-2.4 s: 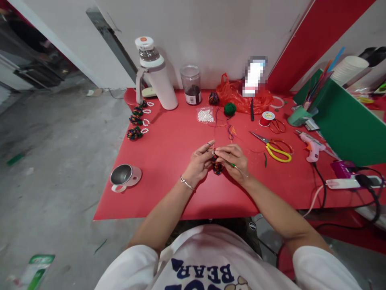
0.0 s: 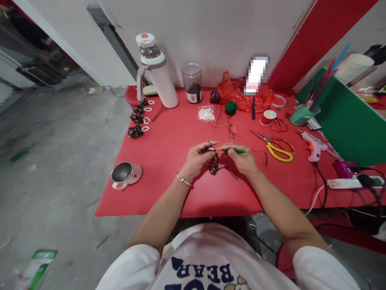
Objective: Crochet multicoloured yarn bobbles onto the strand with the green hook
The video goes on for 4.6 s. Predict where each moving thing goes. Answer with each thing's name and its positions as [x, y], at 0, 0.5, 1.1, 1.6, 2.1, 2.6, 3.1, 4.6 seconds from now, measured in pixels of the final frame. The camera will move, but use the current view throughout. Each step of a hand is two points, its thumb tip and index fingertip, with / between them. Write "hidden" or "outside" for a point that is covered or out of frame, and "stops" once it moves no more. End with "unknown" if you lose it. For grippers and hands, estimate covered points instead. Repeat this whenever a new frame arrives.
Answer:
green crochet hook: [236, 151] [233, 157] [240, 150] [232, 164] [238, 153] [236, 155] [233, 163] [245, 122]
multicoloured crocheted bobble strand: [213, 164] [217, 161] [216, 161] [215, 160] [214, 163] [215, 163] [218, 163] [222, 116]
left hand: [217, 155]/[217, 144] [220, 153]/[217, 144] [215, 153]/[217, 149] [215, 150]/[213, 145] [214, 155]/[215, 149] [217, 151]/[216, 145] [219, 152]/[218, 146] [227, 102]/[221, 91]
right hand: [227, 151]/[221, 150] [222, 154]/[218, 150] [229, 149]/[224, 151] [219, 159]/[214, 155] [226, 152]/[221, 155] [221, 155]/[217, 151] [219, 160]/[215, 154] [228, 116]/[224, 106]

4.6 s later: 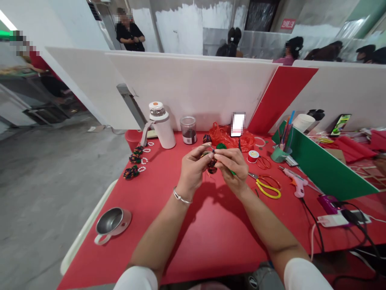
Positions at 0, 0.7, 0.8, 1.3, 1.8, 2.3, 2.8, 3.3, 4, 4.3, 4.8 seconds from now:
green crochet hook: [229, 170] [239, 162] [240, 163] [233, 159] [237, 158] [240, 159] [239, 159] [234, 163] [231, 171] [233, 158] [240, 164]
multicoloured crocheted bobble strand: [212, 164] [205, 173] [204, 175] [212, 169] [215, 171] [210, 172] [209, 174] [212, 172] [215, 165] [207, 179] [208, 173]
left hand: [215, 155]/[211, 144] [210, 161]/[213, 152] [209, 161]/[212, 152] [216, 160]/[213, 148] [215, 161]/[214, 152] [213, 160]/[212, 153] [212, 160]/[213, 153] [216, 159]/[215, 151] [216, 160]/[214, 149] [215, 164]/[215, 154] [212, 162]/[216, 158]
right hand: [216, 165]/[213, 158] [227, 168]/[223, 159] [228, 170]/[223, 161] [226, 159]/[218, 156] [232, 158]/[223, 155] [229, 159]/[222, 159] [231, 157]/[224, 158] [226, 165]/[217, 161] [219, 164]/[216, 160] [230, 158]/[224, 158] [226, 164]/[221, 164]

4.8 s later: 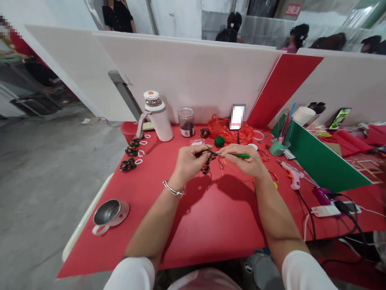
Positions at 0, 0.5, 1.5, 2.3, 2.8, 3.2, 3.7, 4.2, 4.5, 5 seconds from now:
green crochet hook: [239, 155] [230, 163] [228, 165] [238, 157] [242, 151] [231, 166] [242, 158] [240, 151] [228, 166] [241, 152]
left hand: [210, 154]/[214, 150] [210, 153]/[211, 147] [215, 149]/[210, 139] [209, 151]/[209, 141] [212, 154]/[212, 144] [216, 151]/[213, 138] [210, 155]/[212, 145] [215, 155]/[215, 145] [217, 150]/[212, 138] [214, 156]/[213, 150]
right hand: [225, 156]/[219, 156] [216, 162]/[211, 160] [215, 158]/[209, 152] [223, 157]/[219, 153] [232, 151]/[223, 152] [216, 159]/[213, 154] [224, 162]/[220, 157] [233, 151]/[224, 150] [216, 155]/[212, 152] [227, 155]/[221, 156]

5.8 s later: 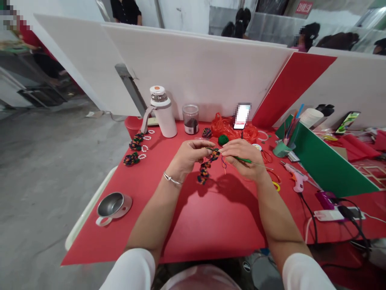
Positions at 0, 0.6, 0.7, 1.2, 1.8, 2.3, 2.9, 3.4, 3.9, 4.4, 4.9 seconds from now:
green crochet hook: [240, 159] [234, 161] [232, 163] [247, 155] [252, 154] [236, 162] [238, 151] [238, 152] [239, 151] [239, 154] [225, 152]
multicoloured crocheted bobble strand: [206, 168] [214, 154] [214, 154] [213, 160] [209, 167] [215, 157] [214, 158] [213, 156] [212, 158] [212, 161] [210, 165]
left hand: [214, 152]/[215, 145] [220, 146]/[216, 134] [220, 146]/[215, 135] [219, 152]/[218, 139] [215, 156]/[220, 144] [220, 147]/[215, 132] [219, 148]/[216, 134] [218, 145]/[214, 132] [216, 143]/[213, 132] [218, 144]/[216, 143] [213, 148]/[208, 149]
right hand: [226, 159]/[221, 157] [220, 153]/[216, 148] [220, 153]/[216, 149] [231, 157]/[228, 151] [238, 156]/[234, 153] [221, 152]/[218, 148] [226, 148]/[223, 143] [226, 149]/[223, 145] [227, 148]/[223, 144] [225, 150]/[222, 146] [232, 153]/[228, 151]

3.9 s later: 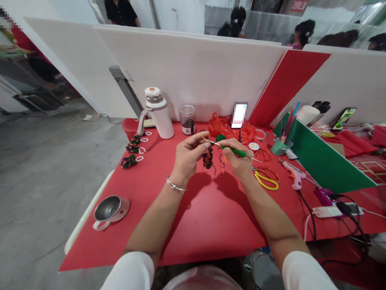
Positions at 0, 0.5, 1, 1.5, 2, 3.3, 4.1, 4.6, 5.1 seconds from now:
green crochet hook: [235, 151] [235, 153] [222, 151] [203, 169] [201, 169] [205, 170] [216, 166] [211, 162] [208, 161]
multicoloured crocheted bobble strand: [208, 158] [208, 161] [207, 165] [193, 186] [189, 183] [194, 184] [203, 181] [199, 178] [196, 177]
left hand: [212, 143]/[209, 132] [214, 144]/[212, 143] [208, 148]/[205, 149] [191, 173]/[188, 174] [187, 171]/[185, 173] [192, 172]/[189, 173] [204, 167]/[200, 169] [198, 163]/[195, 166] [195, 162]/[193, 165]
right hand: [223, 148]/[218, 144] [221, 150]/[218, 146] [229, 153]/[226, 150] [220, 163]/[217, 161] [202, 155]/[201, 155] [207, 155]/[205, 155] [226, 152]/[224, 147] [208, 137]/[209, 135] [208, 142]/[208, 137]

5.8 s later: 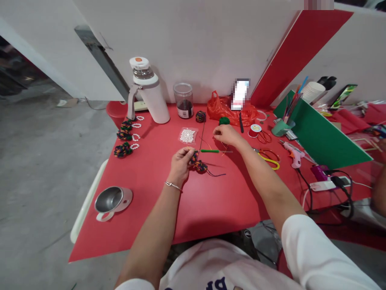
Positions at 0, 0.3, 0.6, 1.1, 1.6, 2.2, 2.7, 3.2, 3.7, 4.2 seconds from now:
green crochet hook: [210, 151] [189, 140] [177, 137] [155, 134] [228, 155] [216, 151] [215, 149] [223, 160] [224, 165] [223, 165]
multicoloured crocheted bobble strand: [197, 164] [186, 156] [183, 154] [172, 151] [213, 163] [204, 163] [203, 162] [209, 164] stops
loose tangle of multicoloured yarn: [226, 145] [226, 145] [226, 145] [226, 145] [226, 145] [224, 145] [223, 142] [223, 155] [222, 159] [220, 162]
left hand: [196, 149]/[193, 151] [180, 143]/[178, 148] [172, 141]/[173, 147] [157, 142]/[159, 147] [211, 154]/[209, 156] [202, 151]/[198, 153] [200, 151]/[197, 152] [209, 155]/[205, 158] stops
right hand: [216, 137]/[213, 136] [204, 150]/[200, 151] [203, 163]/[201, 166] [210, 149]/[208, 149] [214, 147]/[211, 148] [221, 141]/[220, 140] [217, 136]/[217, 135] [221, 145]/[220, 139] [224, 141]/[225, 140] [219, 147]/[219, 141]

